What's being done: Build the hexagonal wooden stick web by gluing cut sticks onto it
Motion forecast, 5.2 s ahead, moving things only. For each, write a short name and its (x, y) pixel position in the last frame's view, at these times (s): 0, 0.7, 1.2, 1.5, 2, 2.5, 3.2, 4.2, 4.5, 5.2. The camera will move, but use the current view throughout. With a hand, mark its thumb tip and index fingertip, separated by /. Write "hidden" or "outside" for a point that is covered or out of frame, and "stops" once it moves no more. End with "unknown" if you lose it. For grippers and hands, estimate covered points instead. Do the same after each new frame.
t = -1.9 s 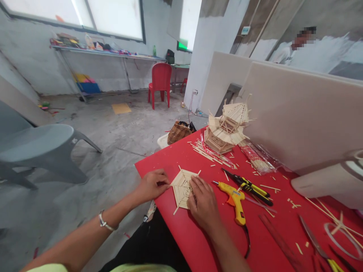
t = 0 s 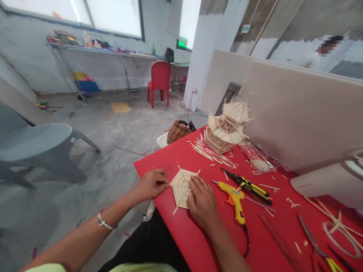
left hand: (167, 184)/(169, 188) (167, 184)/(169, 188) (167, 184)/(169, 188) (167, 184)/(169, 188) (168, 184)/(169, 187) (169, 172)/(169, 176) (199, 150)/(198, 153) (194, 148)/(196, 150) (195, 149)/(196, 150) (208, 146)/(205, 149)
right hand: (193, 193)/(188, 180) (193, 193)/(188, 180) (193, 194)/(188, 180) (193, 193)/(188, 180) (193, 194)/(188, 180) (206, 187)/(202, 177) (243, 204)/(238, 196) (242, 201)/(236, 194) (249, 199)/(244, 193) (250, 182)/(248, 173)

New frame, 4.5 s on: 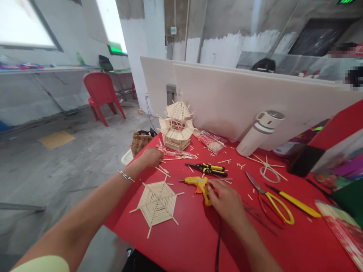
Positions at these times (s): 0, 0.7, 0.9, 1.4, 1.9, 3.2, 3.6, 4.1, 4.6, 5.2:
long thin wooden stick: hidden hidden (183, 157) (191, 162) (189, 162) (182, 169) (184, 172) (137, 203) (128, 219) (135, 195)
left hand: (158, 161)/(159, 161) (166, 154)/(165, 157) (176, 158)/(177, 159) (162, 171)/(158, 171) (162, 177)/(164, 178) (170, 158)/(168, 161) (181, 176)/(176, 183) (136, 217)/(133, 220) (126, 234)/(130, 223) (131, 200)/(137, 195)
right hand: (210, 186)/(206, 182) (206, 172)/(203, 164) (190, 163)/(188, 153) (207, 167)/(205, 167) (205, 171)/(203, 170) (200, 173)/(197, 173) (193, 172)/(192, 162) (204, 209)/(199, 207) (168, 251)/(162, 247) (164, 238)/(165, 219)

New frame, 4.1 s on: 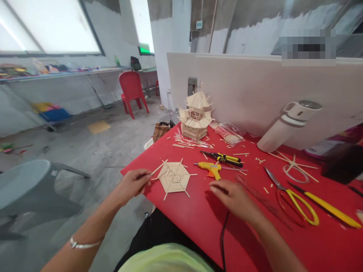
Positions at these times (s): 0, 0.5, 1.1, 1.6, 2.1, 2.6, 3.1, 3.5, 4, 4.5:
long thin wooden stick: (157, 169) (149, 182) (155, 167) (157, 172) stops
left hand: (156, 178)/(153, 181) (147, 191)/(150, 186) (152, 170)/(156, 168) (154, 173)/(158, 172) stops
right hand: (213, 185)/(208, 185) (178, 210)/(174, 206) (176, 202)/(178, 188) (178, 200)/(177, 189) (178, 200)/(177, 190) (178, 200)/(177, 190) (178, 200)/(176, 189) (178, 201)/(177, 190) (178, 201)/(177, 190) (181, 197)/(180, 186)

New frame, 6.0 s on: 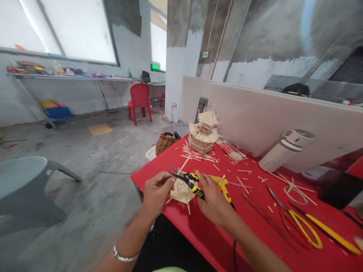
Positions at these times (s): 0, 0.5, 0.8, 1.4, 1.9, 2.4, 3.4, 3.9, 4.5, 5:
black and yellow cutting pliers: (191, 183) (186, 184) (188, 185) (191, 185) (194, 186) (194, 193) (213, 179) (212, 174) (225, 165) (225, 165)
long thin wooden stick: (174, 180) (171, 181) (172, 182) (174, 183) (175, 182) (171, 182) (191, 156) (181, 160) stops
short wooden stick piece: (184, 164) (184, 164) (184, 164) (184, 164) (184, 164) (184, 164) (184, 164) (196, 139) (183, 159) (173, 169)
left hand: (176, 177)/(176, 180) (172, 182)/(173, 184) (174, 182)/(177, 187) (178, 182)/(177, 195) (182, 181)/(181, 193) (176, 179)/(175, 188) (194, 154)/(193, 156) (194, 148)/(191, 152) (181, 166)/(179, 167) (177, 172)/(173, 174)
right hand: (199, 197)/(196, 173) (195, 198)/(190, 176) (197, 199)/(191, 181) (201, 200)/(194, 179) (202, 200)/(195, 177) (206, 215)/(194, 201) (222, 195)/(213, 188) (220, 184)/(213, 173) (233, 178)/(232, 174) (223, 193)/(224, 191)

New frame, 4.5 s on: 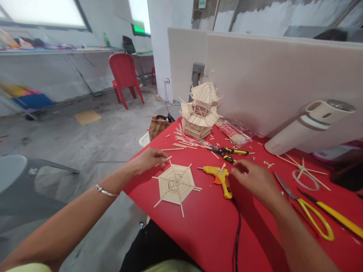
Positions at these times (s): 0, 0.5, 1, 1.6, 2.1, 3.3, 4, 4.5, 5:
yellow hot glue gun: (220, 175) (217, 179) (208, 171) (197, 163) (196, 164) (196, 164) (197, 164) (194, 165) (192, 164)
short wooden stick piece: (167, 159) (149, 176) (148, 170) (152, 169) (152, 168) (153, 169) (149, 173) (143, 169) (140, 169)
left hand: (169, 162)/(168, 162) (166, 170)/(160, 172) (165, 171)/(161, 173) (164, 171)/(161, 172) (164, 171)/(162, 172) (167, 170)/(162, 172) (162, 174)/(160, 176) stops
right hand: (234, 170)/(233, 165) (222, 188)/(223, 185) unknown

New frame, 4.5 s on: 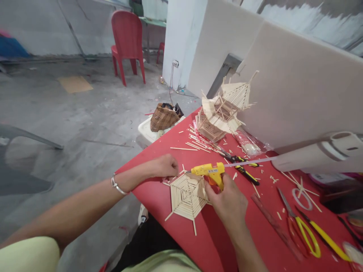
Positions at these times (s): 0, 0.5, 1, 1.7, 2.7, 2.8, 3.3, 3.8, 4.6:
yellow hot glue gun: (212, 172) (210, 170) (208, 169) (209, 171) (199, 177) (197, 178) (191, 181) (193, 180) (241, 186)
right hand: (207, 181)/(218, 176) (210, 180)/(217, 175) (210, 179)/(217, 174) (212, 180)/(217, 173) (205, 185)/(208, 180) (204, 186)/(207, 181) (199, 188)/(201, 184) (200, 189)/(202, 183) (243, 193)/(243, 196)

